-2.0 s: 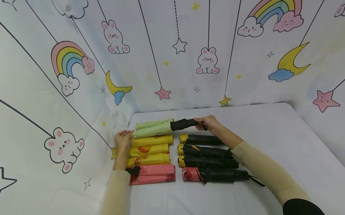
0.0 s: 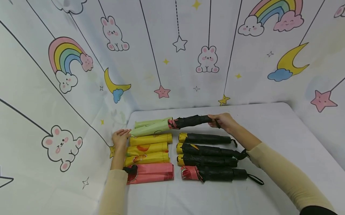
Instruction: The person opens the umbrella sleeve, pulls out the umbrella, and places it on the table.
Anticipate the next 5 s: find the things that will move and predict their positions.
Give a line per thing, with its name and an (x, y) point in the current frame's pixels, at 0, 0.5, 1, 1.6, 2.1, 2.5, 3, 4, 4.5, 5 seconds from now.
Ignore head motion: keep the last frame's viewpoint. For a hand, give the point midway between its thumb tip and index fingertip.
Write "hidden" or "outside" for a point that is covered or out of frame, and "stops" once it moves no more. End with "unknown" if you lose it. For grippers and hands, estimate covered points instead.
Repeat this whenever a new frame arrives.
black umbrella with pink tip: (190, 122) (195, 121) (199, 124) (199, 127) (198, 130) (191, 128) stops
left hand: (127, 131) (126, 131) (127, 130) (127, 129) (126, 128) (127, 126) (129, 123) (134, 124) stops
right hand: (210, 117) (214, 118) (219, 121) (222, 128) (222, 127) (209, 119) (196, 117) (181, 122) (177, 123) (177, 122)

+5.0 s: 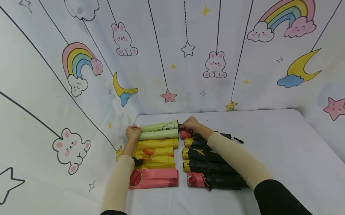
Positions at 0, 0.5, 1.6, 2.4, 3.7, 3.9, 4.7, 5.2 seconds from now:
black umbrella with yellow tip: (180, 125) (177, 122) (176, 120) (180, 119) (185, 119) (185, 119) (187, 119) (189, 119)
right hand: (183, 126) (179, 122) (181, 117) (189, 116) (198, 115) (198, 115) (204, 114) (206, 115)

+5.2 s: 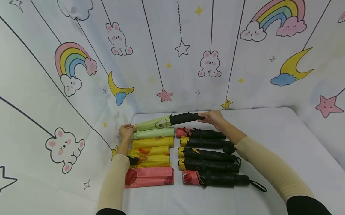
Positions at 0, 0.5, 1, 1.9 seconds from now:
black umbrella with yellow tip: (184, 118) (186, 119) (189, 118) (195, 120)
right hand: (201, 114) (205, 114) (210, 115) (218, 116)

